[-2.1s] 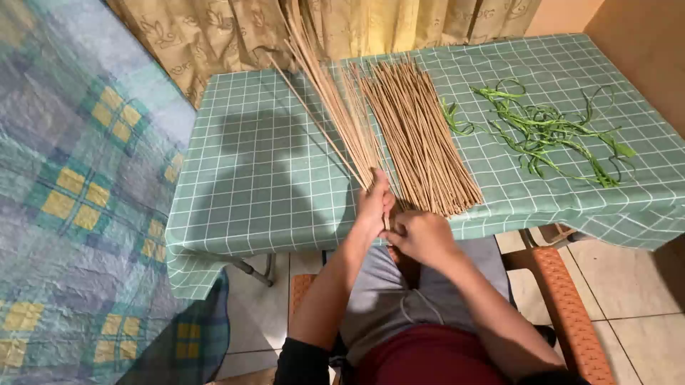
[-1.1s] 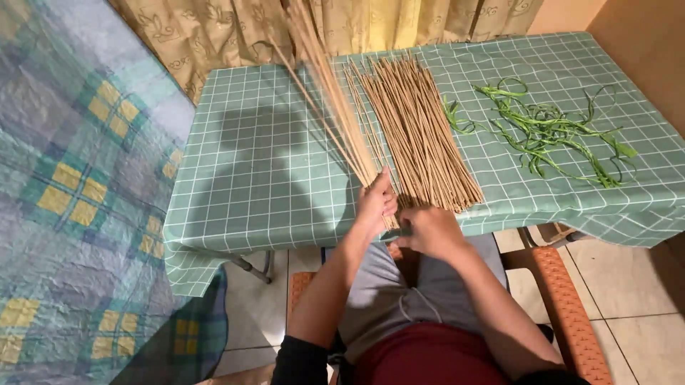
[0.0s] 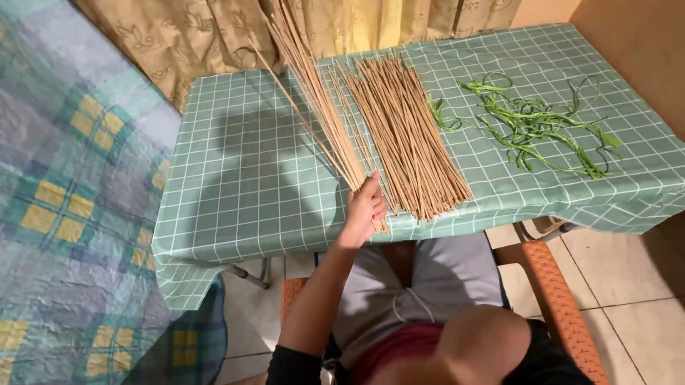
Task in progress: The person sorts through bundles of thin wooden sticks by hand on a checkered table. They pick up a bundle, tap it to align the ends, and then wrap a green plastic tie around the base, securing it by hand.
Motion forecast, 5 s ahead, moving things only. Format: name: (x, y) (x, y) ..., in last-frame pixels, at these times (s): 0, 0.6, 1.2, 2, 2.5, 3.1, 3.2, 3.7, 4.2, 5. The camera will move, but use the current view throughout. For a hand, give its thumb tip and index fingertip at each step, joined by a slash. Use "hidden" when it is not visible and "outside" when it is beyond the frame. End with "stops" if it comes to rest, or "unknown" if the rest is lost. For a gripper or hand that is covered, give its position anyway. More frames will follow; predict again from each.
bundle of thin wooden sticks: (326, 118) (331, 113) (331, 111) (329, 115) (340, 114) (343, 114) (342, 112) (347, 111) stops
right hand: outside (413, 209)/(433, 209) (445, 181)/(446, 179) (389, 242)/(393, 223) (386, 242)/(391, 225) (423, 199)/(434, 197) (428, 202)/(437, 201) (451, 182)/(450, 165) (440, 177)/(439, 177) (449, 178)/(447, 186)

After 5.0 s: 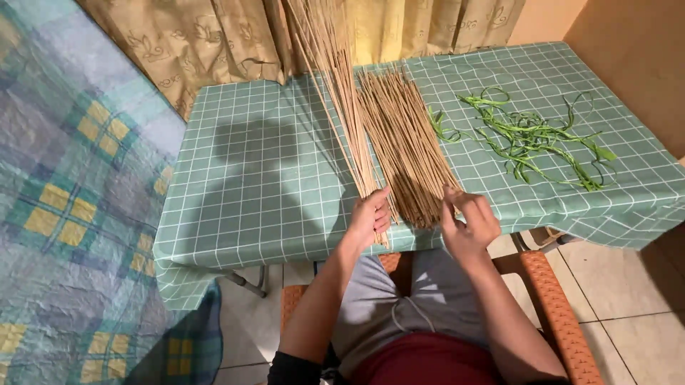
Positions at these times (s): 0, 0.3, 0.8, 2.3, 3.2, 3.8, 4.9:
bundle of thin wooden sticks: (348, 124) (349, 127) (342, 125) (344, 128) (366, 120) (396, 107) (359, 123)
left hand: (388, 188)/(375, 209) (374, 175)/(386, 200) (393, 186)/(386, 209) (385, 177)/(380, 210) (400, 195)/(395, 211) (414, 218)/(407, 228) (382, 184)/(382, 201)
right hand: (446, 191)/(444, 198) (408, 216)/(409, 222) (373, 247)/(376, 250) (388, 259)/(387, 234) (374, 182)/(416, 144) (370, 121)/(380, 139) (416, 205)/(422, 204)

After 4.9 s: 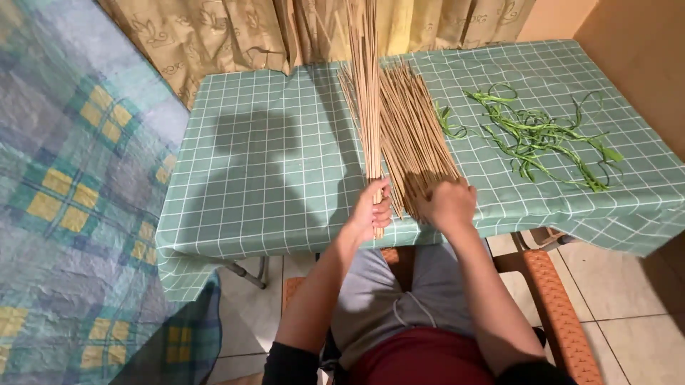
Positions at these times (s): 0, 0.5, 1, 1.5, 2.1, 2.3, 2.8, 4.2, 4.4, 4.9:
bundle of thin wooden sticks: (368, 115) (366, 115) (383, 113) (358, 117) (361, 120) (364, 118) stops
right hand: (421, 201)/(427, 201) (442, 187)/(440, 182) (380, 238)/(386, 236) (380, 253)/(388, 245) (420, 210)/(430, 206) (426, 210)/(434, 204) (462, 189)/(464, 196) (380, 236)/(396, 232) (396, 212)/(406, 216) (427, 195)/(434, 195)

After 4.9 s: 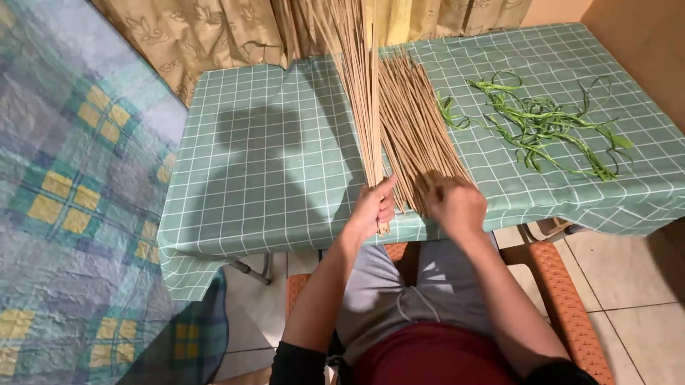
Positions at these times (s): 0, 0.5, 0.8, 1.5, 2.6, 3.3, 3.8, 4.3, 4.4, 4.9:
bundle of thin wooden sticks: (366, 112) (365, 113) (365, 110) (366, 110) (358, 111) (334, 118) (326, 117) (344, 112) (345, 111) (345, 116)
single thin wooden stick: hidden hidden hidden hidden hidden (464, 176) (461, 170) (421, 161) (398, 159) hidden
left hand: (396, 177)/(385, 199) (394, 176)/(385, 199) (395, 176)/(386, 200) (395, 176)/(384, 202) (397, 172)/(390, 195) (376, 165)/(379, 193) (375, 166)/(373, 194) (384, 166)/(379, 194) (389, 170)/(382, 196) (395, 174)/(381, 186)
right hand: (429, 189)/(435, 189) (469, 178)/(468, 179) (471, 178)/(471, 176) (476, 188)/(474, 187) (390, 219)/(394, 216) (391, 233)/(397, 224) (401, 215)/(404, 210) (419, 195)/(431, 178) (403, 199)/(412, 188) (388, 237)/(397, 226)

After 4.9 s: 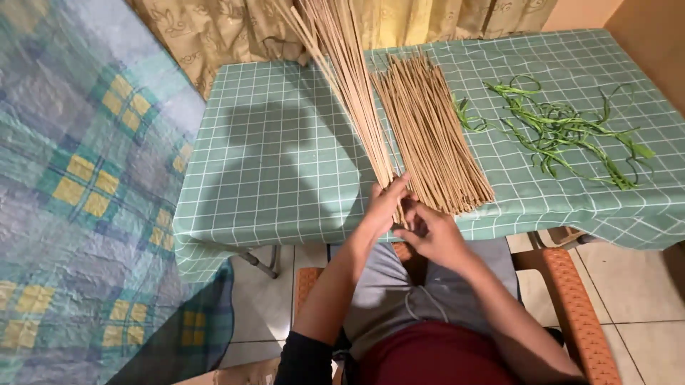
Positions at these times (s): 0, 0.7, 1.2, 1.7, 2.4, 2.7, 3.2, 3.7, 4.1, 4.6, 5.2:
bundle of thin wooden sticks: (362, 113) (343, 110) (372, 107) (371, 106) (370, 105) (371, 106) (372, 104) (376, 101) (378, 105) (377, 108) (373, 110)
single thin wooden stick: hidden hidden hidden hidden (475, 105) (464, 119) (457, 109) hidden hidden hidden hidden
left hand: (409, 172)/(393, 184) (392, 163)/(391, 192) (402, 170)/(397, 188) (404, 175)/(396, 191) (406, 172)/(391, 198) (408, 170)/(392, 197) (405, 171)/(397, 192) (417, 174)/(400, 186) (411, 172)/(397, 183) (407, 166)/(395, 186) (410, 164)/(397, 195)
right hand: (399, 235)/(409, 225) (397, 225)/(413, 222) (457, 187)/(468, 186) (464, 186)/(468, 188) (490, 187)/(496, 166) (482, 184)/(483, 182) (448, 197)/(448, 187) (403, 220)/(410, 213) (398, 234)/(406, 223) (391, 229)/(407, 218) (432, 191)/(441, 191)

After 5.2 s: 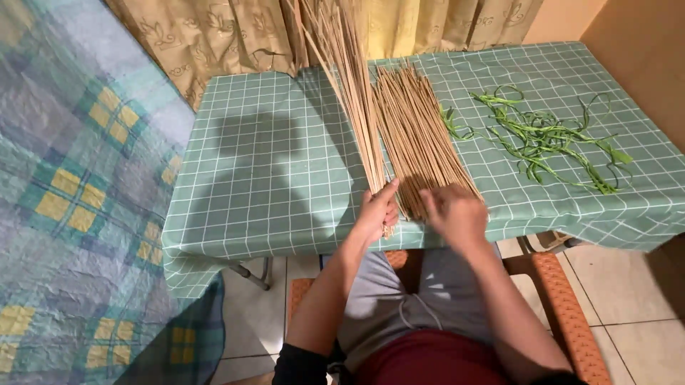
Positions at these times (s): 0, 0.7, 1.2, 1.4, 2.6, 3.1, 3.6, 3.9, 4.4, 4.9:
bundle of thin wooden sticks: (363, 120) (363, 119) (362, 117) (362, 120) (357, 119) (356, 121) (353, 120) (359, 120) (325, 126) (345, 120)
left hand: (400, 172)/(389, 203) (400, 177)/(388, 205) (391, 176)/(388, 197) (401, 177)/(392, 198) (394, 179)/(384, 200) (391, 172)/(390, 196) (376, 172)/(398, 188) (398, 179)/(387, 192) (373, 169)/(377, 199) (383, 174)/(385, 204)
right hand: (423, 198)/(431, 198) (468, 178)/(471, 176) (394, 227)/(392, 226) (386, 233)/(384, 234) (463, 183)/(466, 182) (441, 191)/(438, 188) (387, 225)/(390, 224) (389, 225)/(393, 226) (388, 244)/(400, 230) (389, 238)/(403, 230)

